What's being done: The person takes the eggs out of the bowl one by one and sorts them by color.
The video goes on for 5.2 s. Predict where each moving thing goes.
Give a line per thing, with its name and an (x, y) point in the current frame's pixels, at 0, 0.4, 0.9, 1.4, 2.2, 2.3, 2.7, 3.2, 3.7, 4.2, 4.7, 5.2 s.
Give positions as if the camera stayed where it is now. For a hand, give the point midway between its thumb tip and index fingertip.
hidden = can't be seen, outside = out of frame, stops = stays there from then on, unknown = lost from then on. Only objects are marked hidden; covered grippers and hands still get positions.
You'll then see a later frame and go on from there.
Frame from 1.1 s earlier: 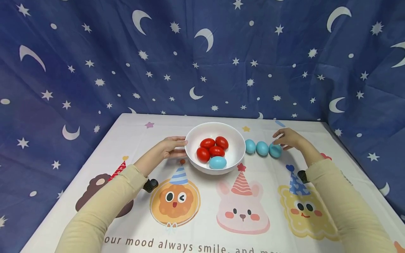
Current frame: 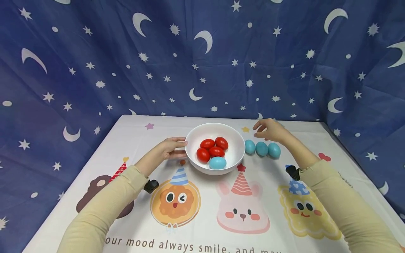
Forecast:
light blue egg: (218, 163) (218, 163) (218, 163) (218, 163) (216, 164) (215, 163) (217, 158) (227, 148) (237, 144) (252, 144) (270, 145) (285, 146)
right hand: (252, 133) (241, 134) (220, 150) (214, 161) (212, 166) (212, 166) (213, 159) (222, 146) (235, 142) (249, 141) (266, 142) (280, 141)

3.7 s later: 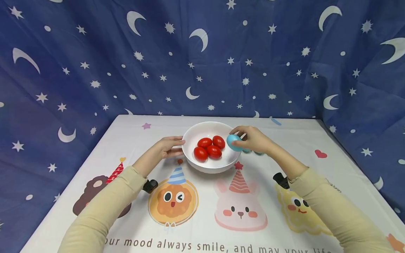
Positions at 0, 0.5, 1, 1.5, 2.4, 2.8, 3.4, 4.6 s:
light blue egg: (234, 143) (249, 142) (266, 143) (281, 143) (284, 145) (284, 148) stops
right hand: (231, 140) (245, 139) (263, 140) (277, 139) (281, 141) (281, 144) (283, 143) (282, 136)

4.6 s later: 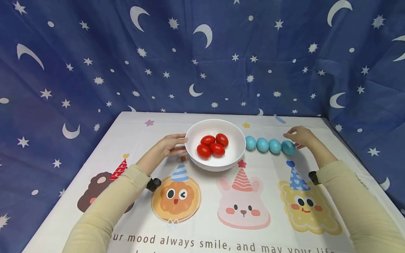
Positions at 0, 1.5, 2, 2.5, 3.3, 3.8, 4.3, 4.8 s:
right hand: (286, 135) (250, 130) (235, 136) (219, 143) (213, 148) (213, 155) (213, 155) (215, 151)

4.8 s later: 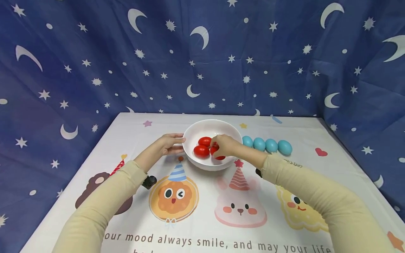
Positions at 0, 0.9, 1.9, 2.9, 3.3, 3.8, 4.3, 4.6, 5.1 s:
red egg: (217, 153) (226, 147) (245, 144) (253, 154) (251, 157) (251, 159) stops
right hand: (212, 151) (221, 145) (241, 142) (249, 151) (246, 154) (246, 156) (246, 157) (246, 156) (247, 152)

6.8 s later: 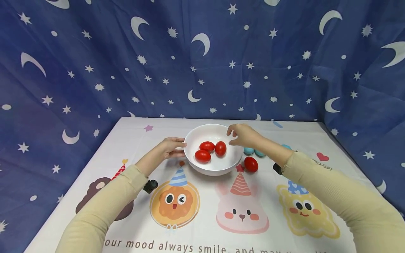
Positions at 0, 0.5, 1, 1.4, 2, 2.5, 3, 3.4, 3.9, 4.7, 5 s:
red egg: (220, 148) (220, 148) (220, 148) (220, 149) (219, 149) (220, 148) (220, 147) (221, 145) (222, 144) (226, 142) (227, 142)
right hand: (228, 140) (220, 136) (217, 141) (217, 143) (216, 148) (217, 147) (217, 146) (218, 145) (219, 144) (222, 142) (223, 142)

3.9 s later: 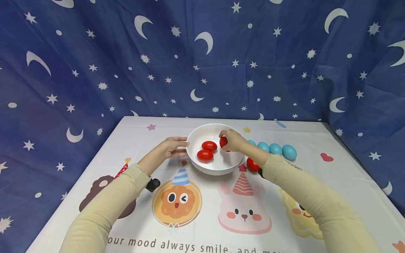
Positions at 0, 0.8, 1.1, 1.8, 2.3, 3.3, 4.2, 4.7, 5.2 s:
red egg: (225, 143) (228, 142) (230, 142) (240, 144) (249, 147) (266, 155) (269, 163) stops
right hand: (221, 143) (224, 142) (226, 142) (236, 144) (244, 147) (261, 155) (264, 160) (262, 164) (262, 163)

